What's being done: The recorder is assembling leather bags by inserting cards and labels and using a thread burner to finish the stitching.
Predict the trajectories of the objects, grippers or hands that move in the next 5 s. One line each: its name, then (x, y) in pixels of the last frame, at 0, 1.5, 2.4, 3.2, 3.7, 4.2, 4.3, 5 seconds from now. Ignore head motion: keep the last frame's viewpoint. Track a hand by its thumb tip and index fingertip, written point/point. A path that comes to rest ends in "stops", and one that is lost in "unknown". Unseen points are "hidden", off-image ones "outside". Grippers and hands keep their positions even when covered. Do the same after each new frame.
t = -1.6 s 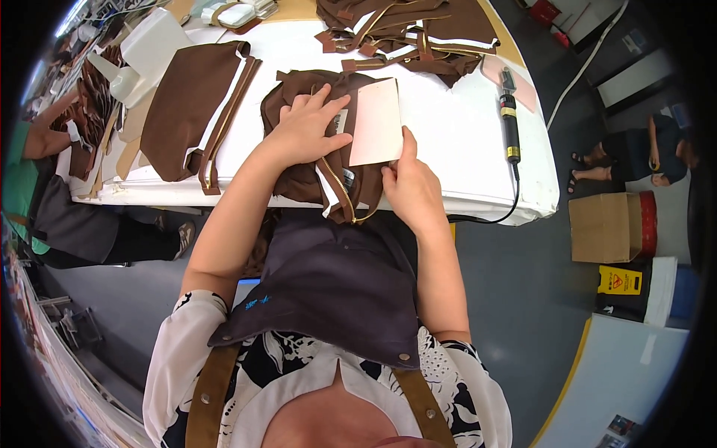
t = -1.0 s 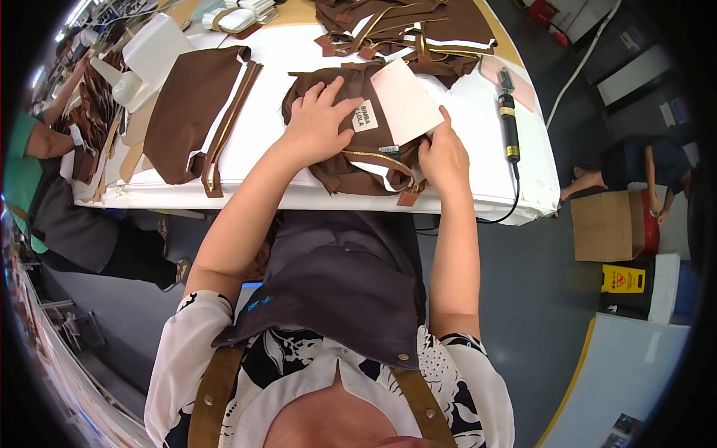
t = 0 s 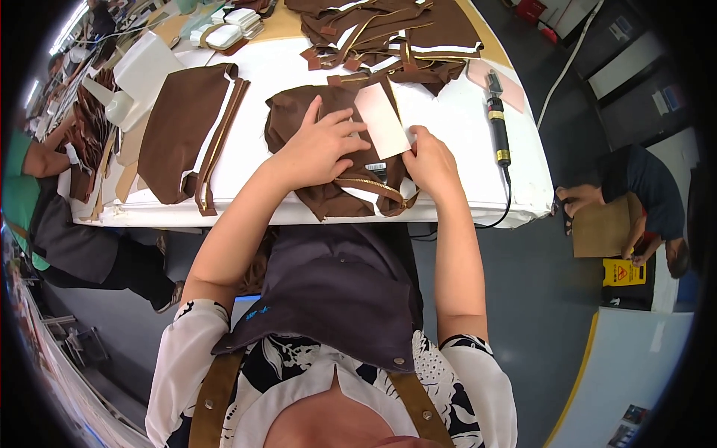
brown zippered fabric bag: (339, 149) (338, 142) (341, 145) (338, 146) (340, 144) (346, 136) (343, 138) (339, 136)
left hand: (344, 161)/(364, 143) (350, 167)/(363, 137) (343, 165)/(340, 153) (375, 215)/(387, 152) (346, 140)/(342, 117) (329, 96)/(348, 81) (360, 141)/(379, 126) (355, 184)/(367, 165)
right hand: (408, 152)/(414, 133) (400, 116)/(410, 101) (411, 209)/(406, 191) (396, 158)/(381, 129) (383, 137)/(373, 119) (384, 138)/(374, 120) (382, 140)/(373, 119) (379, 134)/(375, 118)

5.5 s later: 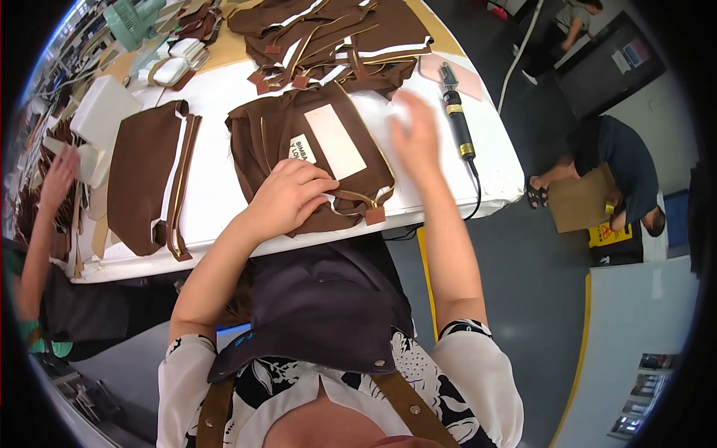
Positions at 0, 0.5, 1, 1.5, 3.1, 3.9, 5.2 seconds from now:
black corded thread burner: (457, 115) (468, 128) (385, 206) (372, 200) (403, 208) (382, 209) (376, 198)
left hand: (324, 199)/(335, 184) (325, 200)/(339, 186) (334, 211)/(340, 202) (336, 211)/(341, 201) (336, 210)/(339, 200) stops
right hand: (391, 122)/(399, 98) (457, 155)/(466, 145) (394, 237)/(406, 217) (382, 229)/(405, 225) (420, 237)/(444, 225) (391, 240)/(415, 236) (386, 226)/(410, 223)

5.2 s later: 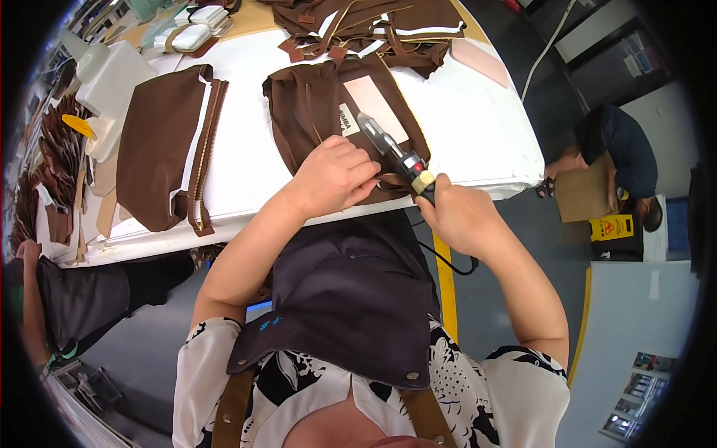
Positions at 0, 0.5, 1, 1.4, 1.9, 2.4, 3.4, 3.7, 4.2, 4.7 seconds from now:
brown zippered fabric bag: (344, 129) (347, 129) (339, 131) (360, 116) (247, 150) (169, 143) (151, 156) stops
pink card: (376, 110) (376, 110) (376, 110) (388, 107) (401, 104) (392, 115) (382, 124) (391, 128) (398, 122) (398, 122)
black corded thread burner: (416, 172) (480, 161) (478, 82) (485, 99) stops
brown zippered fabric bag: hidden hidden outside outside outside outside outside (278, 5) (248, 120) (260, 128)
left hand: (369, 182)/(372, 172) (374, 186)/(377, 173) (305, 121)/(269, 124) (315, 59)/(321, 44) (225, 39)/(226, 36) (135, 128)/(129, 119) outside (281, 1)/(283, 0) (315, 149)/(296, 140) (324, 122)/(319, 127)
right hand: (424, 201)/(444, 198) (494, 186)/(505, 198) (480, 103)/(489, 92) (383, 86)/(381, 69) (414, 71)/(401, 68) (399, 81)/(389, 81) (376, 97)/(383, 91) (387, 100)/(393, 93) (341, 123)/(337, 115) (330, 148)/(317, 121)

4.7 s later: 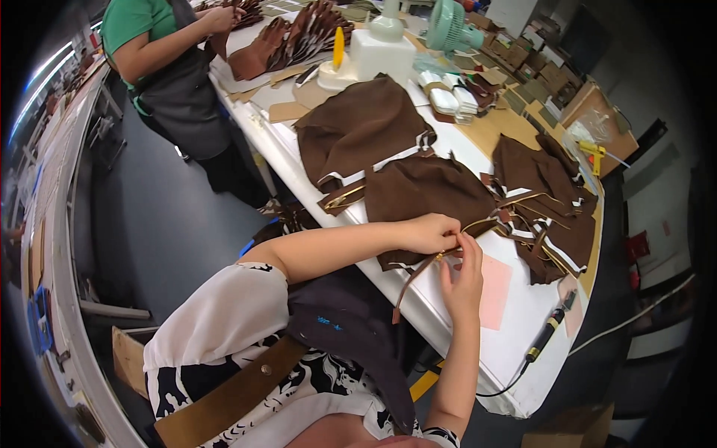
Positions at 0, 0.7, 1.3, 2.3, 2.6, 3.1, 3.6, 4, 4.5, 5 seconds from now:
pink card: (491, 291) (491, 291) (491, 291) (511, 299) (488, 285) (484, 280) (472, 280) stops
brown zippered fabric bag: (428, 204) (435, 214) (455, 239) (451, 266) (439, 262) stops
left hand: (459, 244)/(452, 243) (409, 141)/(408, 147) (437, 256)/(445, 248) (445, 290)/(470, 264) (442, 286)/(457, 248) (432, 288)/(461, 236) (435, 284)/(464, 238) (444, 278)/(465, 231) (441, 278)/(465, 229) (443, 284)/(464, 236)
right hand: (445, 261)/(458, 239) (452, 303)/(450, 298) (418, 287)/(423, 278) (521, 307)/(525, 301) (507, 291)/(511, 289) (503, 278)/(507, 273) (484, 278)/(490, 273) (485, 289)/(491, 276) (475, 293)/(498, 278) (462, 289)/(474, 281)

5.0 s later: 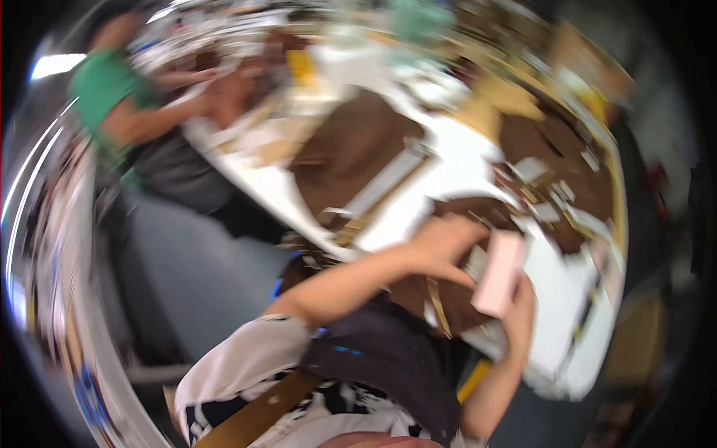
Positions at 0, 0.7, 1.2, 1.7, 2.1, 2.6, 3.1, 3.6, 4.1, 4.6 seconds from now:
pink card: (500, 274) (490, 275) (490, 261) (494, 271) (498, 268) (494, 274) (498, 272) (500, 271) (497, 272) (506, 265)
brown zippered fabric bag: (459, 267) (456, 262) (455, 244) (464, 254) (467, 254) (469, 255) (472, 250) stops
left hand: (472, 290)/(483, 232) (449, 272)/(476, 220) (456, 261)/(478, 206) (469, 234)/(491, 211) (473, 232)/(488, 211) (482, 245)/(501, 230) (440, 321)/(461, 284) (448, 301)/(459, 291) (446, 319)/(466, 288) (442, 313)/(470, 291)
right hand: (493, 287)/(504, 274) (491, 271)/(508, 266) (491, 257)/(509, 230) (492, 269)/(503, 239) (490, 267)/(503, 240) (492, 268)/(503, 239) (495, 263)/(505, 236) stops

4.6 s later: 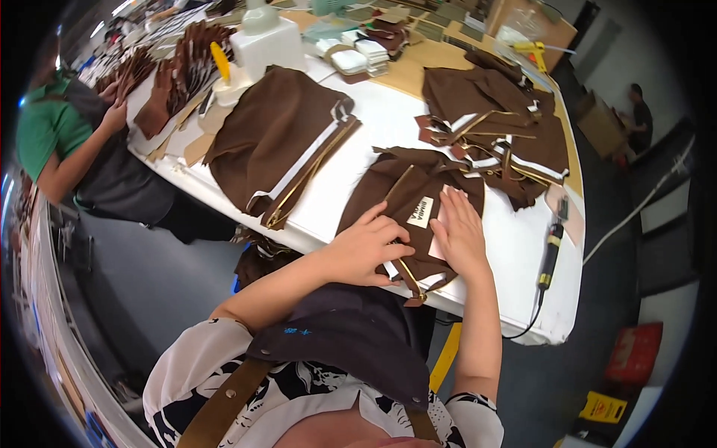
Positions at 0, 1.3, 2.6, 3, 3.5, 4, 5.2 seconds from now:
black corded thread burner: (552, 246) (552, 246) (552, 246) (552, 246) (552, 246) (552, 246) (449, 287)
left hand: (388, 282)/(412, 256) (397, 282)/(414, 253) (394, 283)/(408, 248) (395, 289)/(412, 256) (393, 284)/(409, 247) (400, 274)/(402, 258) (410, 272)/(421, 258)
right hand: (434, 222)/(445, 195) (484, 144)/(497, 131) (426, 200)/(434, 177) (437, 207)/(444, 184) (439, 226)/(444, 199) (453, 222)/(459, 200) (444, 327)/(466, 306)

